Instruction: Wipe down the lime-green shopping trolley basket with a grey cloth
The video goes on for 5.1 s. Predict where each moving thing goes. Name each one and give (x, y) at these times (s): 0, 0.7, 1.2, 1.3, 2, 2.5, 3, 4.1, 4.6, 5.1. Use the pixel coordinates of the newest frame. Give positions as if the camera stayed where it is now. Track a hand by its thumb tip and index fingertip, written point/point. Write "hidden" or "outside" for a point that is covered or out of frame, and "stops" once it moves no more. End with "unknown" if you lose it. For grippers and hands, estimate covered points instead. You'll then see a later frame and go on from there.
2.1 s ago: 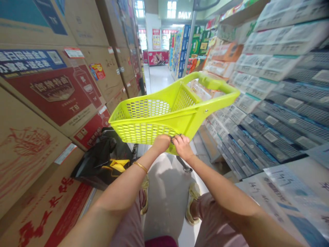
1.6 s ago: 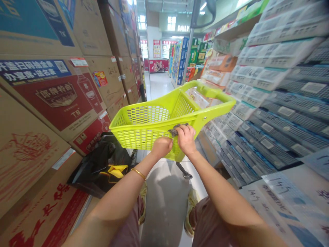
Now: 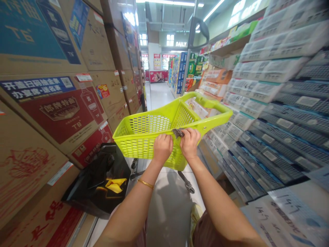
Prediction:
grey cloth: (178, 132) (178, 129) (175, 138) (176, 131) (185, 126) (183, 127) (193, 125) (188, 130) (186, 133) (183, 138)
left hand: (171, 139)/(171, 141) (172, 131)/(173, 132) (171, 130)/(172, 133) (170, 131)/(172, 134) (172, 130)/(173, 134) (170, 130)/(171, 134) (170, 129)/(170, 133) (181, 130)/(183, 131) (177, 129)/(178, 131) (175, 131)/(176, 130)
right hand: (183, 135)/(180, 130) (184, 131)/(181, 126) (178, 138)/(174, 134) (180, 133)/(177, 130) (190, 129)/(188, 123) (187, 130)/(186, 124) (200, 127)/(199, 122) (194, 133)/(190, 127) (190, 139)/(185, 134) (183, 145)/(179, 141)

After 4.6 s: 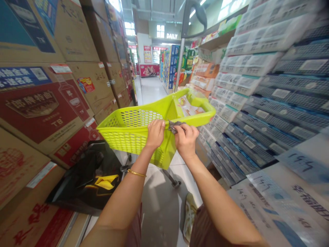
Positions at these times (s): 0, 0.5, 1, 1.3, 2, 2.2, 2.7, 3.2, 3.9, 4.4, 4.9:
grey cloth: (174, 126) (172, 132) (168, 135) (168, 134) (168, 140) (169, 136) (169, 132) (169, 130) (168, 138) (169, 135) (168, 135)
left hand: (165, 123)/(166, 125) (163, 125)/(165, 124) (164, 126)/(164, 122) (163, 126)/(165, 123) (164, 127)/(165, 122) (164, 127)/(165, 122) (164, 127)/(165, 122) (164, 128)/(165, 121) (163, 143)/(164, 138) (166, 148)/(165, 149) (166, 147)/(164, 147)
right hand: (177, 132)/(173, 127) (172, 138)/(168, 135) (169, 139)/(167, 136) (170, 139)/(166, 136) (169, 145)/(166, 142) (173, 139)/(169, 135) (173, 137)/(170, 133) (173, 133)/(169, 129) (169, 144)/(165, 140) (172, 140)/(169, 136) (170, 140)/(168, 137)

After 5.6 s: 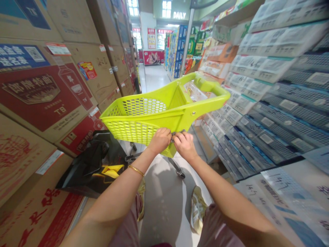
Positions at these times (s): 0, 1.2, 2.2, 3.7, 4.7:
grey cloth: (174, 136) (177, 122) (172, 139) (172, 138) (172, 143)
right hand: (174, 141)/(172, 138) (181, 127)/(177, 122) (173, 145)/(170, 142) (174, 143)/(171, 140) (172, 147)/(170, 145)

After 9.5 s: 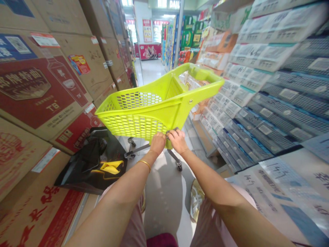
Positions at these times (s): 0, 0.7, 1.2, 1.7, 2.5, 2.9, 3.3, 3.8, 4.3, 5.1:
grey cloth: (169, 134) (169, 135) (173, 123) (171, 126) (171, 123) (175, 111) (175, 116) (173, 108) (181, 106) (179, 105)
left hand: (164, 138)/(164, 139) (164, 138)/(164, 138) (166, 138)/(165, 140) (168, 128)/(168, 128) (168, 125)/(167, 127) (167, 120)/(167, 123) (169, 104)/(169, 97) (169, 99)/(170, 95) (172, 101)/(172, 104) (168, 104)/(169, 105)
right hand: (169, 137)/(166, 135) (169, 140)/(167, 137) (175, 126)/(172, 123) (172, 130)/(169, 127) (173, 126)/(171, 122) (179, 115)/(177, 110) (178, 119)/(174, 114) (173, 114)/(170, 110) (179, 112)/(175, 107) (177, 111)/(174, 105)

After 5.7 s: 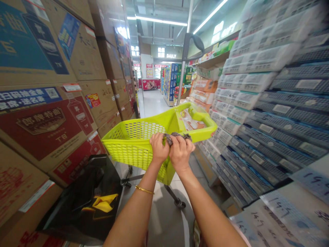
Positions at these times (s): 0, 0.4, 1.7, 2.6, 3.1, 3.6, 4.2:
grey cloth: (173, 138) (191, 129) (190, 134) (195, 129) (182, 134) (178, 133) (185, 134)
left hand: (167, 138)/(167, 139) (169, 137)/(167, 139) (182, 136)/(184, 138) (180, 132)/(181, 135) (175, 131)/(177, 138) (174, 131)/(175, 140) (164, 132)/(167, 137)
right hand: (173, 142)/(171, 136) (193, 136)/(192, 128) (196, 137)/(194, 130) (199, 133)/(199, 127) (185, 137)/(183, 131) (178, 139)/(177, 133) (192, 132)/(189, 131)

